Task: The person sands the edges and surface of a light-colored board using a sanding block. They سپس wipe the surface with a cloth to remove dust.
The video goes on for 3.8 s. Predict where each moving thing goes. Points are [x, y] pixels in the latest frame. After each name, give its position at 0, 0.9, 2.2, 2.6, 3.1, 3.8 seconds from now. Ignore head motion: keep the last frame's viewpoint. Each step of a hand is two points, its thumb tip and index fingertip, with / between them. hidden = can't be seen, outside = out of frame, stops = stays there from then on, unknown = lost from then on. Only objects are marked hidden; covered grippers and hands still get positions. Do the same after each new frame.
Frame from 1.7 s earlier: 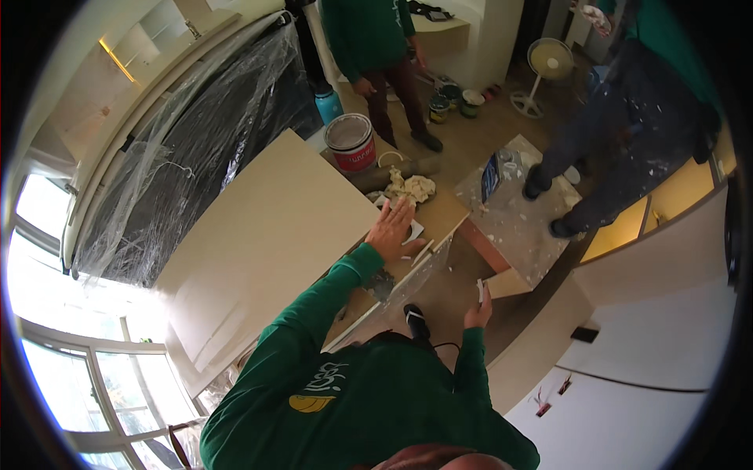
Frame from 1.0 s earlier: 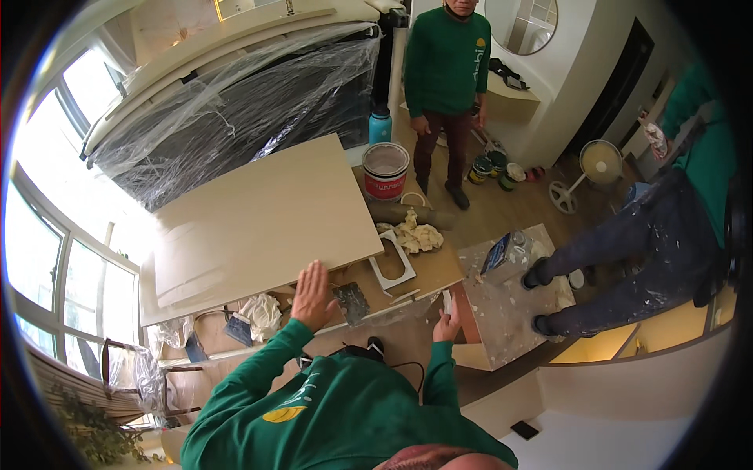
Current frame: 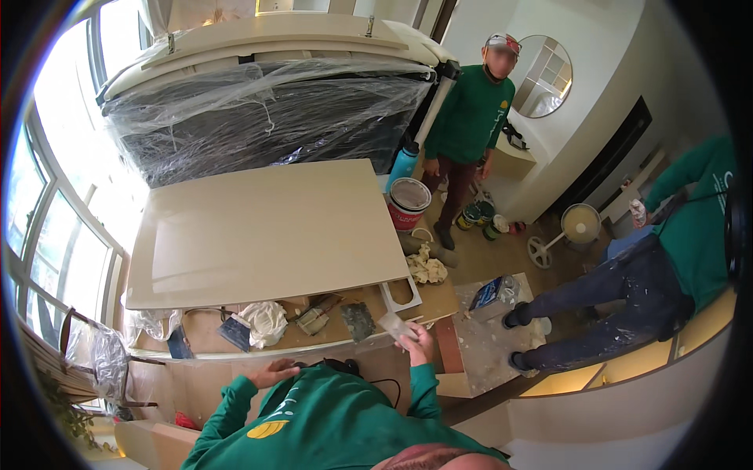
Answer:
small sandpaper block: [395, 327] [347, 343] [358, 287] [378, 281] [400, 277] [374, 280]
left hand: [296, 371]/[294, 362] [331, 350]/[332, 350] [282, 297]/[298, 266] [282, 296]/[297, 266] [285, 296]/[298, 267] [288, 305]/[290, 270]
right hand: [401, 338]/[407, 323] [354, 337]/[362, 327] [384, 291]/[391, 271] [382, 296]/[383, 277] [384, 291]/[393, 272] [365, 292]/[368, 272]

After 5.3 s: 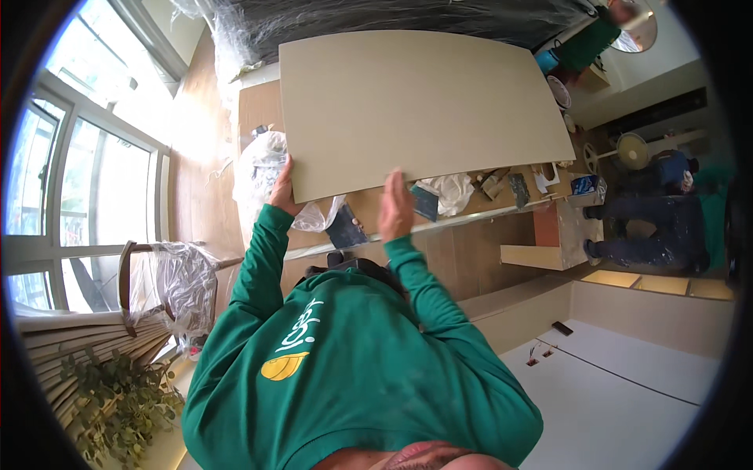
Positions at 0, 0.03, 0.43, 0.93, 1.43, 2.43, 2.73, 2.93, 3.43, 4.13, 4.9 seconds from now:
small sandpaper block: [397, 177] [374, 181] [360, 184] [316, 192] [315, 193] [319, 191] [449, 170] [348, 186] [548, 158] [534, 156] [530, 257]
left hand: [290, 157]/[313, 154] [289, 156]/[313, 154] [293, 155]/[318, 155] [295, 155]/[320, 155] [292, 156]/[317, 155] [290, 157]/[311, 157] [290, 157]/[311, 157] [283, 160]/[302, 159] [265, 159]/[271, 164] [445, 168]/[444, 136] [551, 188]/[553, 155]
right hand: [380, 198]/[385, 176] [362, 202]/[365, 179] [348, 209]/[347, 184] [321, 214]/[314, 189] [326, 216]/[317, 190] [329, 214]/[317, 190] [425, 190]/[432, 166] [360, 208]/[355, 183] [541, 170]/[551, 154] [535, 172]/[540, 153] [530, 257]/[531, 253]

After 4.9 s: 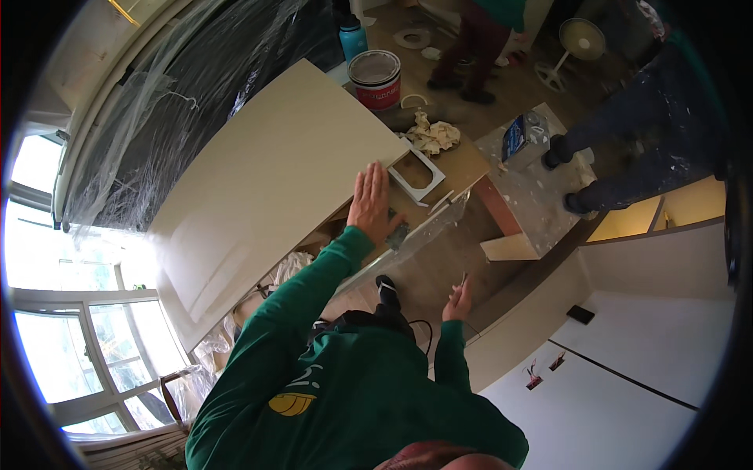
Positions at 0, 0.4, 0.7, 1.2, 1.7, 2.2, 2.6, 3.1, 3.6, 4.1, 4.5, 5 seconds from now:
small sandpaper block: [464, 282] [466, 255] [424, 159] [337, 211] [395, 157] [396, 154] [400, 149] [355, 192] [345, 198] [283, 257] [262, 272] [280, 258]
left hand: [407, 212]/[383, 169] [389, 216]/[383, 175] [296, 229]/[287, 207] [271, 205]/[253, 187] [270, 203]/[255, 186] [269, 201]/[256, 185] [269, 202]/[257, 185] [268, 205]/[256, 188] [270, 203]/[257, 188] [265, 210]/[250, 191] [244, 237]/[227, 215] [240, 236]/[225, 213]
right hand: [459, 285]/[466, 275] [461, 260]/[468, 246] [427, 177]/[424, 152] [349, 224]/[334, 208] [387, 184]/[378, 164] [385, 183]/[377, 162] [394, 176]/[387, 153] [372, 200]/[358, 182] [357, 211]/[343, 196] [296, 268]/[284, 250] [281, 283]/[268, 269] [301, 266]/[283, 254]

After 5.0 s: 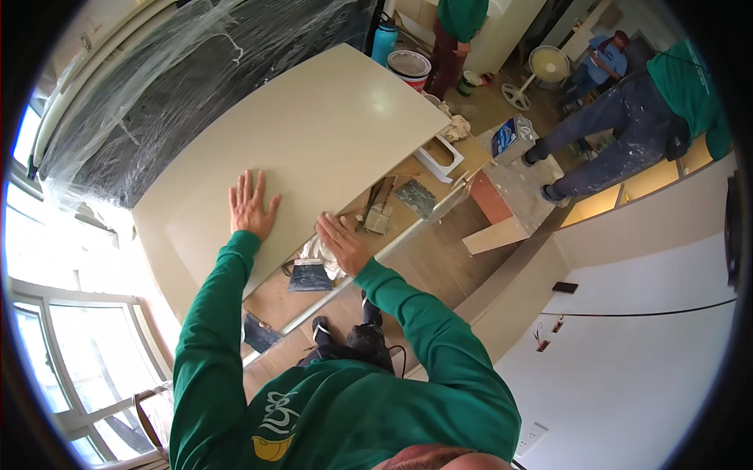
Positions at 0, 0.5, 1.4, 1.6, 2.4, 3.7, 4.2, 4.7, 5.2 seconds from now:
small sandpaper block: [325, 221] [456, 120] [353, 201] [297, 250] [278, 262] [269, 268] [276, 262] [257, 274] [395, 164]
left hand: [277, 196]/[260, 171] [271, 201]/[257, 174] [183, 306]/[197, 305] [192, 309]/[202, 308] [195, 303]/[209, 302] [191, 301]/[202, 301] [191, 302]/[202, 303] [188, 302]/[199, 301] [179, 316]/[186, 313]
right hand: [345, 230]/[332, 215] [458, 137]/[454, 114] [346, 229]/[334, 207] [294, 273]/[283, 254] [268, 296]/[253, 282] [262, 301]/[247, 285] [268, 297]/[254, 278] [263, 299]/[246, 283] [405, 181]/[391, 159]

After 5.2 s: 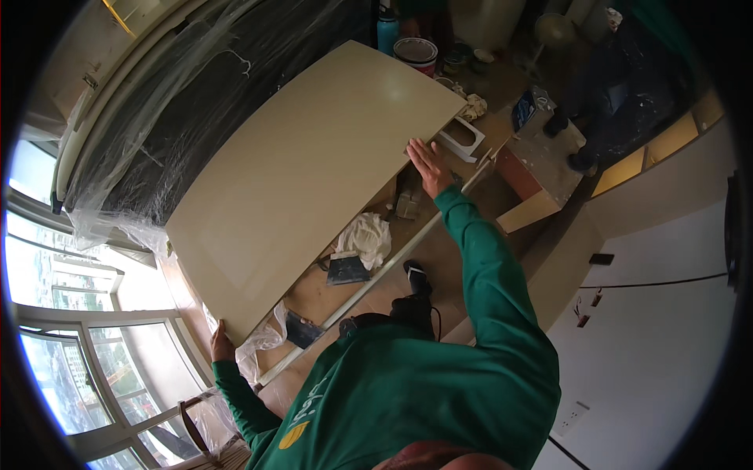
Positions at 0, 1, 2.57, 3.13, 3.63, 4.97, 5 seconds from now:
small sandpaper block: [414, 149] [523, 252] [448, 228] [370, 292] [310, 290] stops
crumpled white cloth: [366, 239] [366, 239] [366, 239] [366, 239] [366, 240] [435, 113] [417, 119]
left hand: [219, 323]/[226, 320] [466, 147]/[444, 110] [243, 373]/[233, 376] [294, 387]/[295, 388] [328, 371]/[340, 369] [236, 366]/[243, 351] [232, 365]/[242, 348]
right hand: [426, 165]/[409, 145] [508, 255]/[514, 251] [468, 228]/[464, 209] [389, 280]/[380, 272] [356, 250]/[361, 240] [430, 129]/[428, 109] [416, 133]/[412, 110]

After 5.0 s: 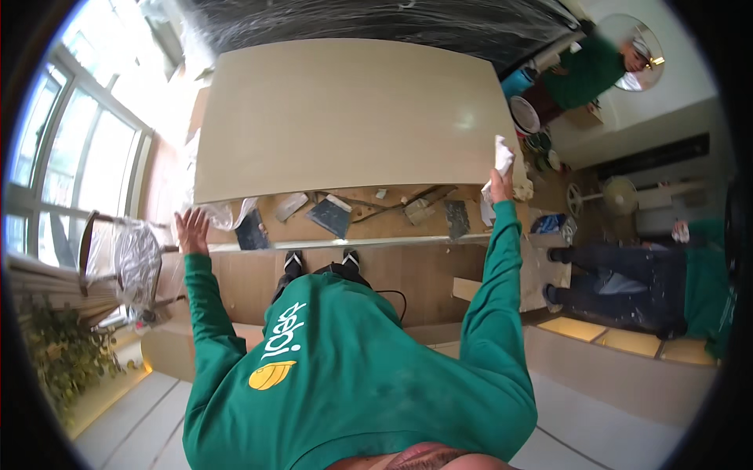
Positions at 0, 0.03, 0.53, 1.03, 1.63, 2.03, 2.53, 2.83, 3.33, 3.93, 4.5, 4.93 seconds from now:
crumpled white cloth: [500, 168] [485, 159] [215, 190] [316, 175] [214, 194] [292, 170] [283, 172] [402, 159] [464, 164] [467, 155] [464, 107] [222, 158]
left hand: [173, 222]/[187, 214] [171, 218]/[188, 210] [172, 216]/[213, 185] [173, 210]/[221, 187] [179, 207]/[225, 185] [171, 214]/[216, 193] [188, 184]/[188, 166] [243, 159]/[226, 140] [236, 158]/[210, 148] [240, 160]/[218, 151] [173, 248]/[166, 242] [175, 225]/[216, 198]
right hand: [484, 174]/[494, 159] [472, 167]/[483, 149] [233, 203]/[217, 187] [325, 192]/[317, 169] [243, 207]/[223, 196] [295, 179]/[296, 150] [272, 176]/[280, 147] [371, 153]/[388, 132] [426, 157]/[442, 138] [433, 148]/[450, 129] [445, 93]/[460, 87] [239, 182]/[221, 158]

